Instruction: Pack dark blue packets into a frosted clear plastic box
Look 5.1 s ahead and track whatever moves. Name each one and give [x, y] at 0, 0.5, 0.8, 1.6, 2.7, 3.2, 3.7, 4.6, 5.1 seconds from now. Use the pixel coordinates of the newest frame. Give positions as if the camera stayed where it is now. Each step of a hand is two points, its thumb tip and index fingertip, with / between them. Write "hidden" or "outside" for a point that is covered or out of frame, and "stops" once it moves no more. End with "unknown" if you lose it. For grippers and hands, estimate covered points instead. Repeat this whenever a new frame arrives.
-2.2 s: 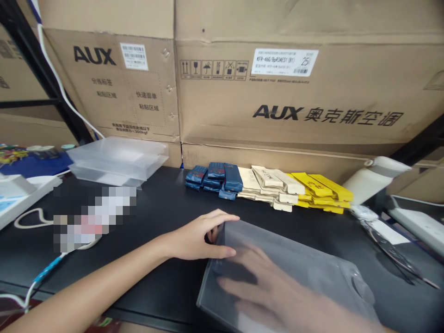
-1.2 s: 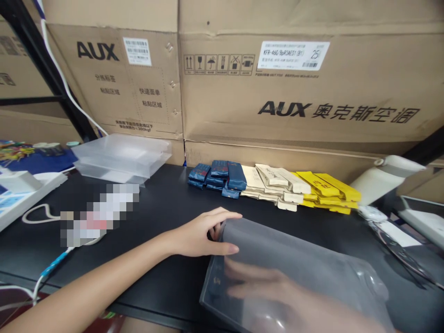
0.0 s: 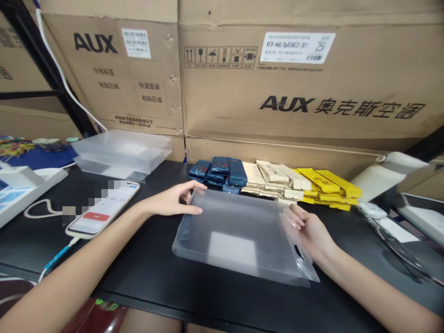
frosted clear plastic box: [239, 234] [241, 234] [243, 233] [242, 234] [235, 229] [235, 228] [236, 226] [237, 227] [237, 230]
dark blue packet: [200, 167] [200, 167] [200, 167] [199, 168] [239, 196] [256, 215] [299, 188] [273, 234] [265, 245]
left hand: [202, 211]/[207, 192] [202, 211]/[208, 192] [193, 172]/[196, 173] [193, 172]/[193, 171] [210, 196]/[203, 194] [223, 210]/[216, 197] [214, 205]/[213, 190] stops
right hand: [290, 218]/[305, 220] [299, 218]/[313, 219] [299, 218]/[313, 219] [297, 217]/[313, 219] [292, 210]/[291, 207] [275, 225]/[272, 224] [316, 182]/[315, 185] [287, 227]/[281, 225] [290, 254]/[287, 258]

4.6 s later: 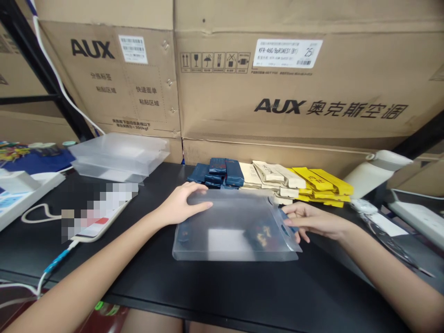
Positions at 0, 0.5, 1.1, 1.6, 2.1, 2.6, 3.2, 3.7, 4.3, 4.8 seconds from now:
frosted clear plastic box: [234, 226] [234, 229] [235, 234] [243, 244] [264, 248] [276, 261] [255, 243] [259, 245] [269, 258] [276, 265]
dark blue packet: [269, 231] [261, 243] [255, 220] [239, 236] [235, 219] [239, 223] [241, 218] [244, 225] [248, 229] [236, 243]
left hand: [211, 205]/[209, 192] [212, 205]/[210, 191] [212, 210]/[213, 195] [209, 197]/[209, 189] [215, 220]/[217, 198] [217, 231]/[222, 205] [214, 211]/[213, 195] [215, 213]/[216, 198] [222, 222]/[222, 204] [228, 227]/[228, 206]
right hand: [282, 224]/[277, 223] [285, 250]/[283, 254] [273, 225]/[273, 237] [259, 228]/[252, 232] [261, 214]/[255, 217] [259, 221]/[246, 218] [258, 224]/[247, 214] [254, 228]/[248, 223] [251, 238]/[245, 239] [249, 281]/[237, 252]

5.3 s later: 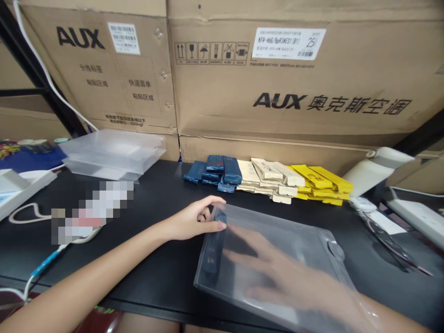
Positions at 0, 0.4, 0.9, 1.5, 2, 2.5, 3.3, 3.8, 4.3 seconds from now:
frosted clear plastic box: [276, 266] [277, 268] [256, 243] [230, 231] stops
dark blue packet: [215, 244] [213, 244] [180, 215] stops
dark blue packet: [195, 170] [195, 170] [195, 170] [195, 170] [195, 170] [193, 171] [194, 171] [181, 155] [206, 170]
left hand: [225, 227]/[226, 205] [226, 226]/[227, 206] [212, 208]/[214, 188] [192, 184]/[194, 177] [184, 186]/[190, 175] [182, 186]/[185, 172] [184, 188]/[186, 173] [177, 174]/[171, 151] [188, 182]/[191, 157]
right hand: [249, 294]/[225, 255] [244, 293]/[219, 261] [257, 243]/[240, 223] [291, 211]/[302, 213] [288, 211]/[299, 214] [288, 214]/[295, 215] stops

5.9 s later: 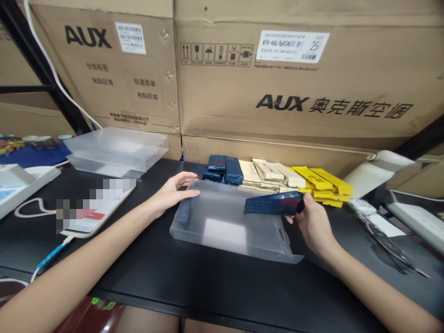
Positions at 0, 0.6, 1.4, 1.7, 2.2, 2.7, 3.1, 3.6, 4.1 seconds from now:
frosted clear plastic box: [230, 220] [230, 222] [223, 214] [219, 214] [215, 215] stops
dark blue packet: [274, 203] [260, 203] [281, 197] [298, 206] [283, 231] [276, 219] [280, 219] [278, 218] [276, 218]
left hand: [201, 193]/[198, 178] [201, 193]/[199, 180] [196, 186]/[195, 176] [192, 186]/[192, 174] [190, 186]/[190, 174] stops
right hand: [302, 193]/[283, 209] [275, 198]/[284, 211] [291, 198]/[288, 197] [305, 177]/[287, 196] [271, 214]/[270, 212] [272, 200]/[273, 202] [278, 201]/[275, 197] [276, 200]/[278, 198] [273, 201]/[273, 196]

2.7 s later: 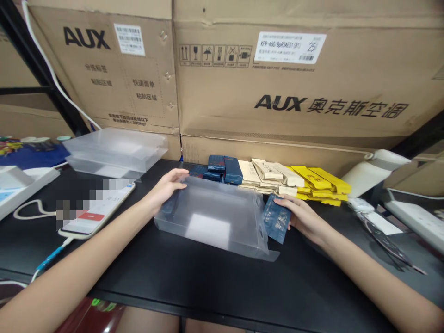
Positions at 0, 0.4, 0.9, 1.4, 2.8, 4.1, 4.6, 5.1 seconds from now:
frosted clear plastic box: [214, 216] [214, 216] [214, 216] [213, 217] [217, 229] [216, 216] [216, 218] [219, 215]
dark blue packet: [276, 218] [280, 219] [278, 217] [275, 217] [282, 213] [275, 209] [271, 214] [263, 206]
right hand: [271, 199]/[273, 201] [277, 200]/[275, 196] [276, 199]/[277, 198] [272, 200]/[273, 195] [276, 197]/[276, 196] [271, 208]/[268, 207] [279, 227]/[266, 210] [273, 207]/[266, 207]

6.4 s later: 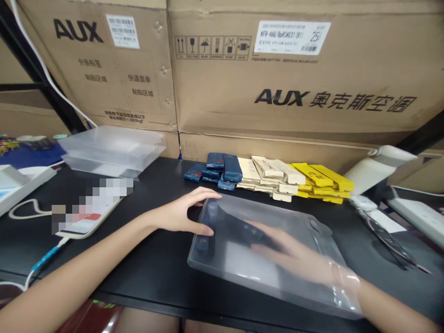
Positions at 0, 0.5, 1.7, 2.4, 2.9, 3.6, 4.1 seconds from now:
frosted clear plastic box: [267, 252] [271, 250] [277, 259] [274, 259] [274, 259] [238, 241] [234, 232]
dark blue packet: [243, 232] [239, 229] [221, 246] [221, 248] [220, 247] [192, 226] [192, 226]
left hand: [210, 234]/[224, 199] [215, 230]/[225, 196] [219, 235]/[228, 198] [225, 236]/[228, 198] [226, 234]/[226, 193] [194, 217]/[205, 188] [195, 215]/[204, 188]
right hand: [253, 249]/[237, 219] [249, 245]/[236, 222] [250, 287]/[228, 250] [251, 294]/[227, 252] [250, 293]/[226, 254] [260, 225]/[259, 233] [291, 205]/[301, 211]

